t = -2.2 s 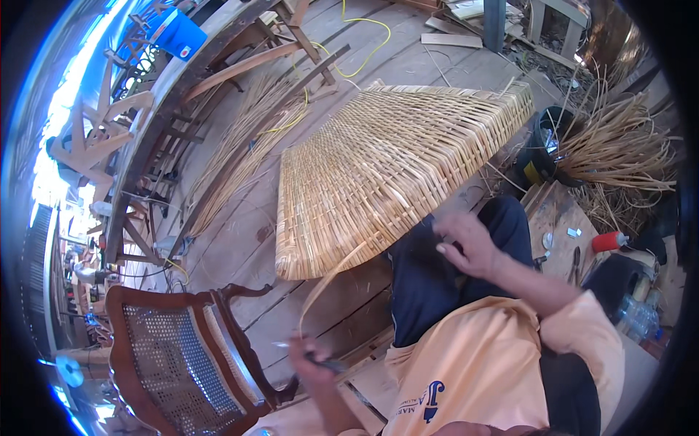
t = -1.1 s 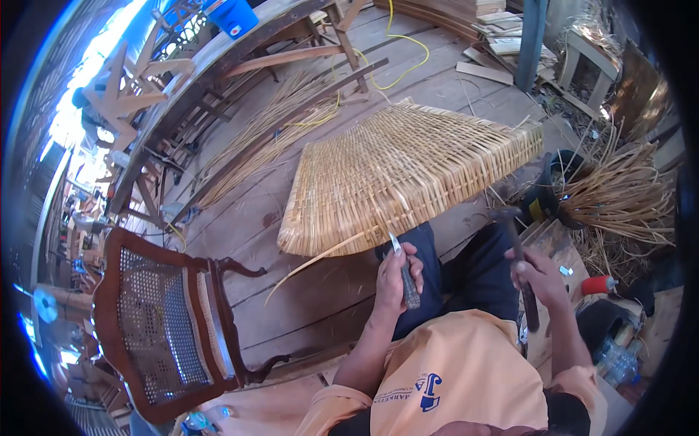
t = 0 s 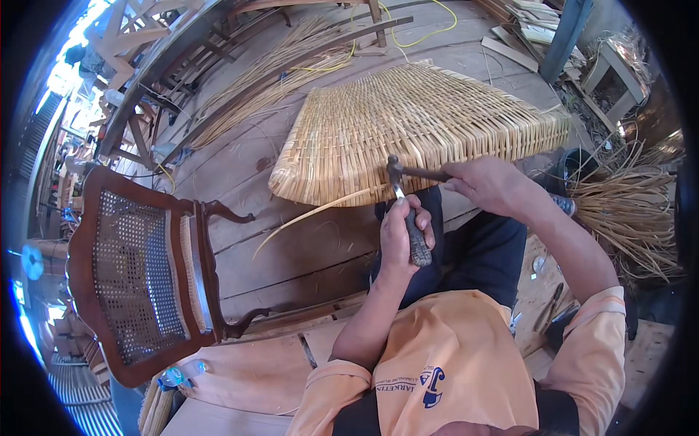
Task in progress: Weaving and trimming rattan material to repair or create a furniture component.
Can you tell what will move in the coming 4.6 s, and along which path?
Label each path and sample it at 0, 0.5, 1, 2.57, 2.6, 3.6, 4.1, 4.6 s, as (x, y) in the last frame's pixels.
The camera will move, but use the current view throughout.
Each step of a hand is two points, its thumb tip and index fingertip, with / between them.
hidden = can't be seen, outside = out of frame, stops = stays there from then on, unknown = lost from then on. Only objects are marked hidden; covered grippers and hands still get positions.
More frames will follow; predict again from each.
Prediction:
small knife with dark wrapped handle: (413, 227) (434, 225) (420, 220) (456, 206) (458, 204) (400, 148) (373, 125) (373, 133)
small hammer with dark handle: (423, 173) (459, 154) (519, 159) (548, 162) (548, 160) (554, 218) (545, 195) (522, 178)
left hand: (403, 200)/(415, 204) (429, 198)/(442, 204) (419, 189)/(434, 196) (458, 181)/(466, 191) (458, 180)/(466, 189) (405, 159)/(399, 158) (376, 129)/(358, 133) (386, 135)/(363, 139)
right hand: (451, 183)/(451, 174) (479, 167)/(479, 159) (477, 169)/(482, 166) (505, 167)/(508, 164) (507, 167)/(510, 165) (507, 226)/(504, 222) (488, 197)/(486, 202) (462, 195)/(460, 205)

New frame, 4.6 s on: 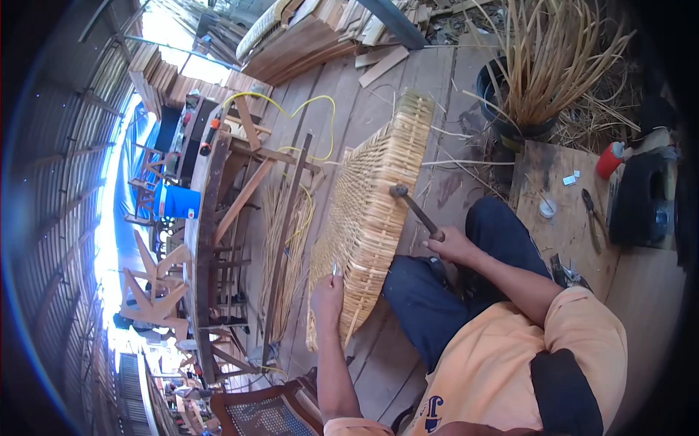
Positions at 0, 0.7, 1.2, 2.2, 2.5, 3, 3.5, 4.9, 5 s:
small knife with dark wrapped handle: (334, 277) (340, 270) (341, 270) (303, 353) (356, 373) (350, 360) (357, 331) (358, 323) (359, 322)
small hammer with dark handle: (422, 216) (434, 235) (437, 277) hidden hidden hidden hidden hidden hidden
thin rattan weaving strip: (351, 330) (351, 330) (351, 330) (351, 330) (348, 346) (363, 341) (356, 318) (362, 303) (362, 303)
left hand: (339, 273)/(335, 283) (343, 273)/(343, 284) (343, 274)/(344, 282) (317, 340)/(326, 342) (348, 363)/(347, 358) (352, 357)/(357, 350) (360, 334)/(357, 331) (360, 327)/(361, 329) (363, 325)/(362, 327)
right hand: (426, 249)/(436, 253) (437, 266)/(446, 266) (438, 289)/(448, 277) (565, 235)/(575, 234) (526, 220)/(519, 207) (374, 332)/(368, 326) (367, 314)/(366, 307) (374, 298)/(382, 293) (374, 297)/(381, 293)

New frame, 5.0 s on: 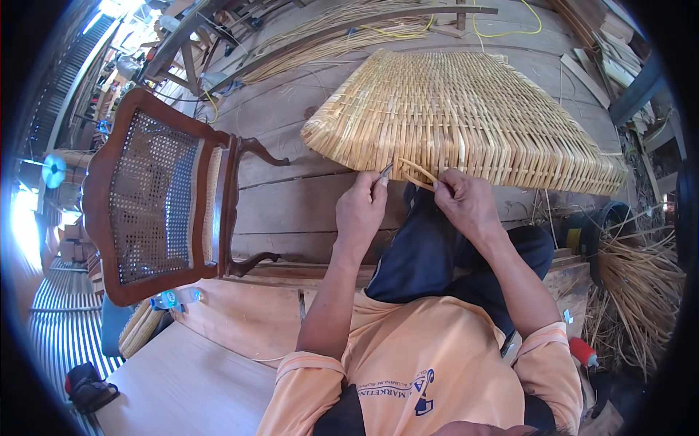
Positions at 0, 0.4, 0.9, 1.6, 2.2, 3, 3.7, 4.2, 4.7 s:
small knife with dark wrapped handle: (383, 173) (385, 173) (375, 173) (372, 170) (376, 168) (376, 169) (374, 170) (367, 171) (364, 168)
thin rattan weaving strip: (417, 169) (415, 167) (412, 168) (411, 165) (414, 166) (412, 166) (403, 163) stops
left hand: (383, 181)/(377, 180) (385, 181)/(379, 179) (375, 188)/(371, 185) (366, 180)/(362, 182) (373, 173)/(362, 181) (368, 179)/(361, 185) (374, 175)/(366, 180) (362, 180)/(355, 184) (358, 179)/(352, 184)
right hand: (438, 184)/(444, 188) (431, 174)/(440, 179) (429, 175)/(440, 180) (429, 172)/(440, 176) (436, 174)/(443, 176) (432, 174)/(440, 177) (416, 169)/(427, 173) (421, 172)/(435, 176) (425, 179)/(436, 180)

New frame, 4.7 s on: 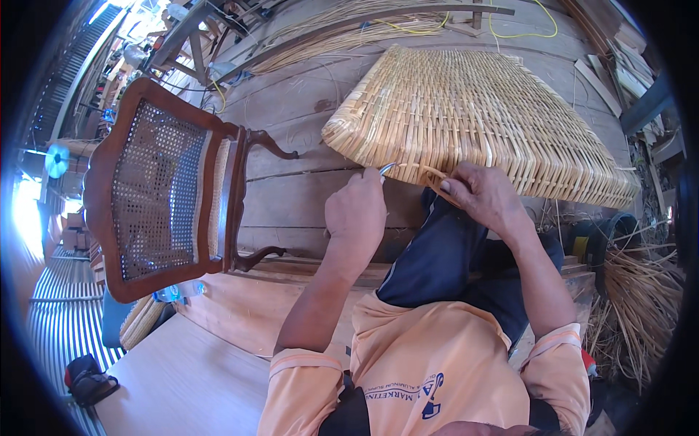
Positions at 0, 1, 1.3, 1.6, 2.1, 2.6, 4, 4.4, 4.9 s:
small knife with dark wrapped handle: (384, 170) (386, 174) (385, 174) (387, 174) (383, 178) (378, 181) (442, 179) (415, 197) (330, 190)
thin rattan weaving strip: (427, 170) (433, 173) (436, 175) (435, 176) (435, 176) (406, 167) (491, 195) (427, 179) (392, 177)
left hand: (378, 181)/(371, 185) (384, 182)/(381, 182) (386, 179)/(381, 182) (386, 177)/(380, 182) (398, 172)/(376, 186) (393, 177)/(377, 183) (438, 184)/(423, 181) (406, 195)/(398, 186) (341, 184)/(327, 183)
right hand: (447, 185)/(458, 186) (450, 183)/(456, 185) (450, 181)/(459, 184) (452, 185)/(460, 189) (453, 186)/(460, 188) (435, 182)/(440, 181) (478, 209)/(504, 165) (471, 193)/(477, 162) (476, 195)/(491, 161)

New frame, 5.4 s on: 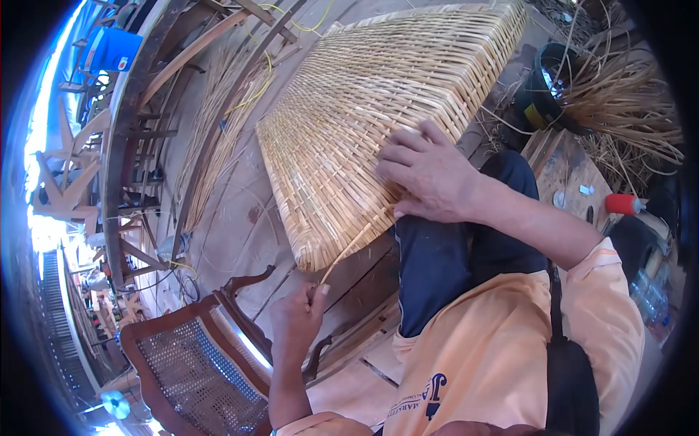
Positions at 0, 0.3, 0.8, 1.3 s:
small knife with dark wrapped handle: (310, 299) (312, 308) (311, 326) (289, 315)
thin rattan weaving strip: (344, 252) (343, 257) (339, 264) (331, 258)
left hand: (323, 288)/(315, 292) (319, 298)/(309, 303) (318, 320)/(306, 325) (295, 303)/(283, 309)

